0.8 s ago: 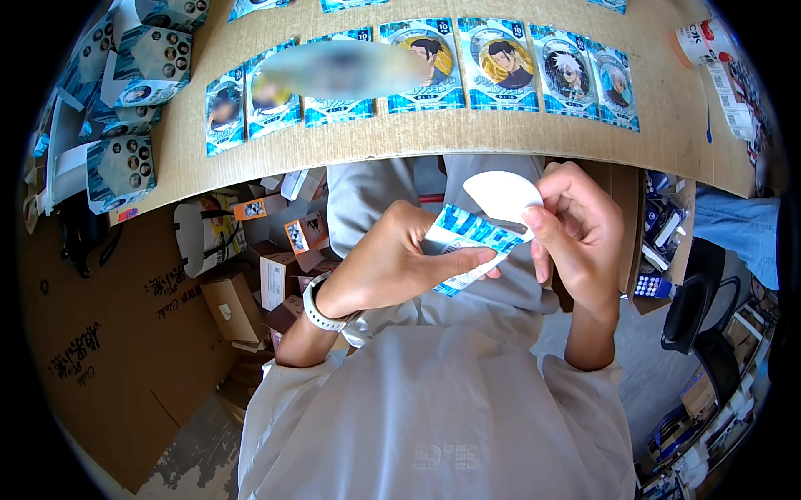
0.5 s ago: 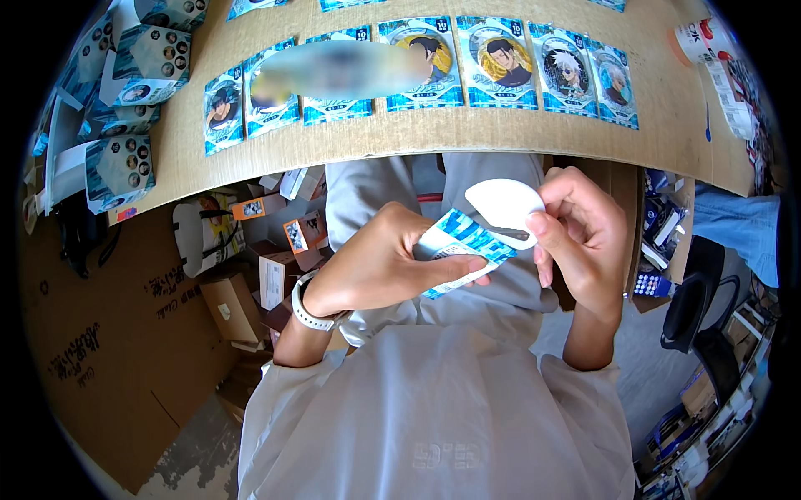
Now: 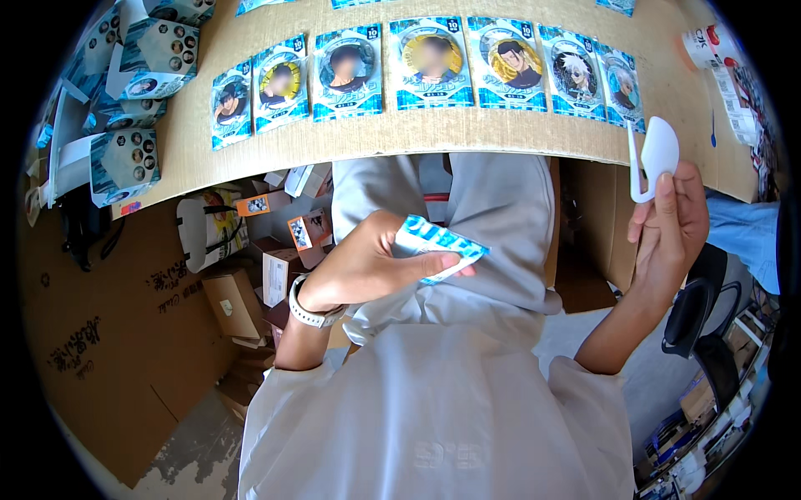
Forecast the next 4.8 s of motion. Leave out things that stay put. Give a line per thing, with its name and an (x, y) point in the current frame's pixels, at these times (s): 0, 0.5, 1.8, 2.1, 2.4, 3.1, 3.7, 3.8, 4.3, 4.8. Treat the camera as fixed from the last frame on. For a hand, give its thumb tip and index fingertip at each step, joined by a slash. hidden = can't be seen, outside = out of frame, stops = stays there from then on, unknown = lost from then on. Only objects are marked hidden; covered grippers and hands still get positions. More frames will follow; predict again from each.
white plastic letter opener: (656, 157) (689, 132) (682, 128) stops
blue foil badge packet: (438, 246) (423, 236) (461, 243) (440, 226) (450, 222) (465, 229) (468, 211) (473, 212) (489, 203) (491, 206)
round character badge in clear sleeve: hidden hidden hidden (500, 224) (513, 207) (488, 227) (478, 215) (481, 215) (492, 204) (496, 206)
left hand: (460, 264)/(471, 260) (464, 285)/(465, 237) (465, 252)/(494, 210) (458, 243)/(476, 186) (489, 273)/(474, 182) (457, 209)/(476, 196) (464, 212)/(472, 176) (465, 213)/(473, 176) (461, 228)/(468, 208) (464, 228)/(470, 209)
right hand: (670, 173)/(661, 162) (690, 146)/(695, 137) (470, 245)/(471, 228) (500, 234)/(503, 222) (528, 209)/(528, 198) (501, 215)/(505, 196) (497, 218)/(509, 192) (490, 226)/(499, 208) (507, 215)/(514, 202) (508, 219)/(513, 200)

